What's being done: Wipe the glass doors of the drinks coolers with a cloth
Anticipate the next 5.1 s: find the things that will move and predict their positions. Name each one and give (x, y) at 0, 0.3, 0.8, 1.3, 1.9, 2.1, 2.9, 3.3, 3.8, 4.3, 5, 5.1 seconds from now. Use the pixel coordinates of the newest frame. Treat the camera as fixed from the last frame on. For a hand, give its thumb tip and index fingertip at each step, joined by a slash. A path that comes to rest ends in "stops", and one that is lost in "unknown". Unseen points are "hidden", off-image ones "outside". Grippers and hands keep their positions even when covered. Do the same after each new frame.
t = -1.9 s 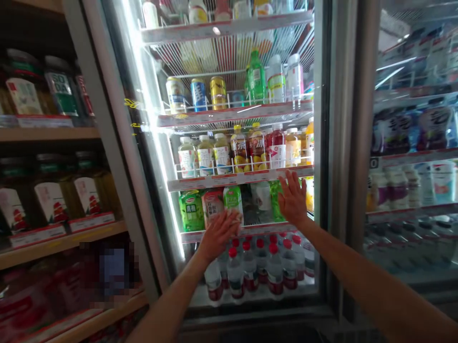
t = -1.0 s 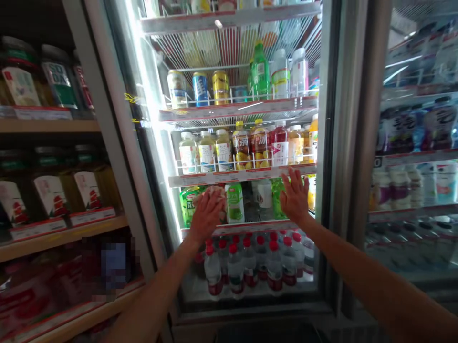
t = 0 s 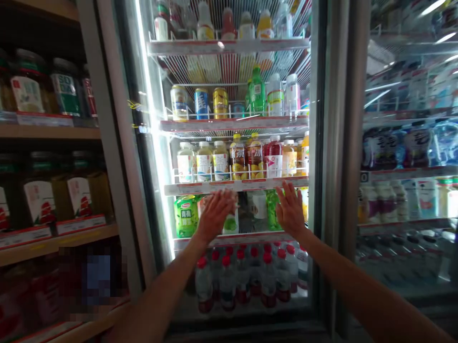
small crumpled beige cloth: (230, 202) (243, 232) (229, 222) (208, 226) (246, 207) (294, 198) (254, 225) (286, 225) (287, 215) (287, 200) (268, 201) (296, 178)
left hand: (230, 213)/(239, 204) (242, 234)/(255, 229) (231, 226)/(231, 208) (211, 226)/(201, 206) (213, 232)/(197, 210) (212, 233)/(198, 212) (213, 236)/(199, 217) (214, 241)/(202, 223) (213, 246)/(204, 227) stops
right hand: (279, 203)/(277, 186) (279, 203)/(277, 187) (242, 229)/(231, 216) (213, 238)/(204, 231) (254, 219)/(244, 209) (294, 211)/(284, 199) (264, 240)/(256, 225) (277, 240)/(277, 222) (280, 236)/(278, 218) (280, 218)/(279, 201) (268, 217)/(258, 202) (284, 200)/(283, 183)

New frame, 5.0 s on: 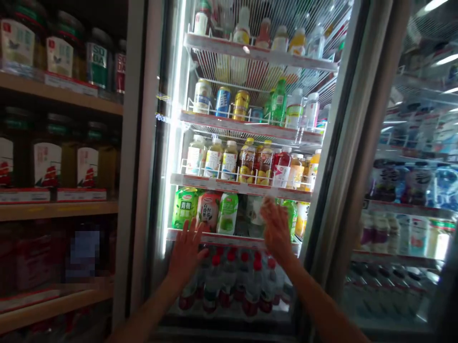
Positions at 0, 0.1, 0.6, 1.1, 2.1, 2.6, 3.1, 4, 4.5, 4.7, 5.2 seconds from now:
small crumpled beige cloth: (270, 209) (303, 192) (306, 184) (308, 175) (245, 151) (177, 159) (149, 196) (250, 150) (300, 171) (311, 183) (281, 218)
left hand: (208, 244)/(203, 223) (207, 244)/(203, 223) (198, 221)/(189, 201) (201, 204)/(190, 186) (184, 191)/(171, 170) (158, 194)/(151, 177) (136, 202)/(127, 185) (212, 171)/(208, 148) (245, 196)/(249, 174) (250, 222)/(254, 200) (237, 255)/(241, 233)
right hand: (268, 224)/(261, 208) (286, 211)/(289, 193) (288, 202)/(290, 184) (290, 191)/(292, 174) (249, 168)/(240, 152) (187, 163)/(169, 156) (158, 201)/(142, 196) (267, 155)/(250, 150) (312, 186)/(296, 177) (312, 203)/(300, 190) (284, 241)/(275, 227)

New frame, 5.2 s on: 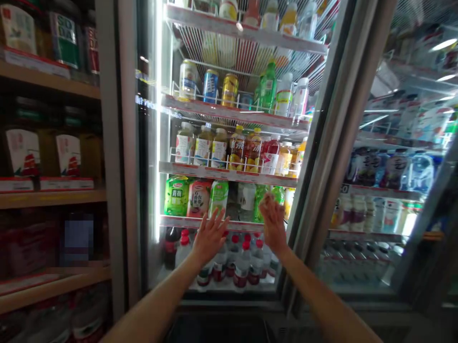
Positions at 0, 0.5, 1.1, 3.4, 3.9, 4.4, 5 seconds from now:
small crumpled beige cloth: (267, 204) (230, 228) (278, 220) (287, 334) (291, 308) (248, 324) outside
left hand: (226, 238)/(230, 219) (208, 239)/(209, 219) (216, 247)/(219, 227) (280, 300)/(289, 307) (246, 280)/(284, 296) (207, 257)/(241, 253) (193, 250)/(227, 243)
right hand: (269, 225)/(260, 212) (241, 237)/(227, 227) (279, 236)/(269, 223) outside/(322, 328) (299, 310)/(295, 298) (261, 333)/(240, 313) outside/(213, 322)

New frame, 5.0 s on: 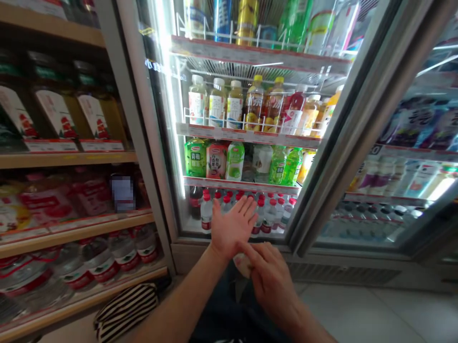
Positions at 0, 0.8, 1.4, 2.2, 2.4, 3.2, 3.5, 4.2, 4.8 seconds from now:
small crumpled beige cloth: (243, 264) (241, 227) (316, 148) (290, 169) (277, 171) (233, 176) (225, 165) (223, 161) (200, 155)
left hand: (216, 198)/(245, 195) (216, 180)/(237, 175) (242, 177)/(238, 163) (229, 196)/(236, 181) (225, 203)/(233, 189) (196, 197)/(199, 180) (194, 197)/(198, 182) (239, 177)/(239, 164) (216, 162)/(213, 162)
right hand: (255, 261)/(239, 243) (255, 223)/(235, 209) (320, 160)/(314, 152) (285, 185)/(280, 178) unknown

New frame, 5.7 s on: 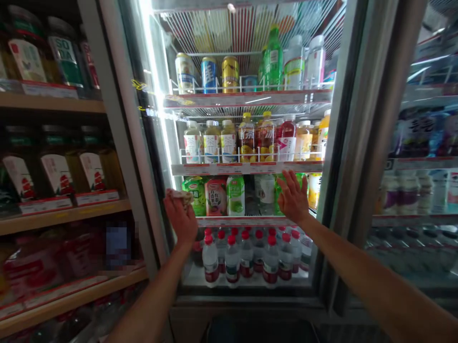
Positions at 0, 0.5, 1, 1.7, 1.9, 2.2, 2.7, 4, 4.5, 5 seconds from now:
small crumpled beige cloth: (179, 198) (187, 194) (196, 197) (218, 200) (221, 204) (228, 198) (225, 197) (215, 190) (229, 197) (273, 197)
left hand: (192, 206)/(179, 192) (199, 208)/(192, 193) (198, 208)/(194, 193) (220, 209)/(222, 195) (215, 214)/(223, 201) (222, 208)/(225, 194) (220, 207)/(225, 194) (220, 201)/(212, 185) (215, 215)/(199, 195) (218, 215)/(200, 196)
right hand: (281, 193)/(276, 179) (280, 194)/(276, 179) (279, 194)/(276, 179) (280, 194)/(276, 179) (280, 194)/(276, 180) (279, 194)/(276, 179) (279, 194)/(277, 177) (290, 228)/(286, 211) (218, 209)/(214, 194) (271, 206)/(276, 190)

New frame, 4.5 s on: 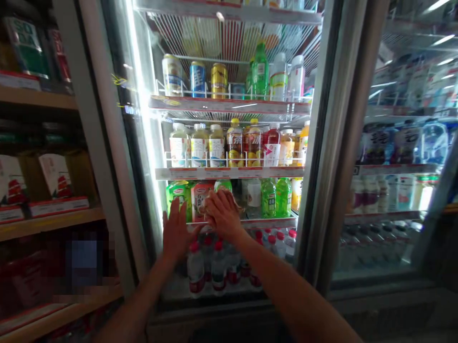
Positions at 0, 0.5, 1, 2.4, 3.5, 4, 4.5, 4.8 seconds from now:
small crumpled beige cloth: (217, 202) (260, 202) (269, 206) (253, 209) (299, 193) (285, 186) (270, 191) (285, 183)
left hand: (203, 221)/(186, 201) (205, 221)/(187, 202) (206, 221)/(187, 202) (206, 225)/(191, 206) stops
right hand: (206, 214)/(201, 200) (258, 210)/(263, 195) (266, 213)/(267, 202) (259, 217)/(252, 205) (286, 204)/(288, 188) (273, 198)/(273, 182) (267, 205)/(262, 192) (276, 195)/(276, 180)

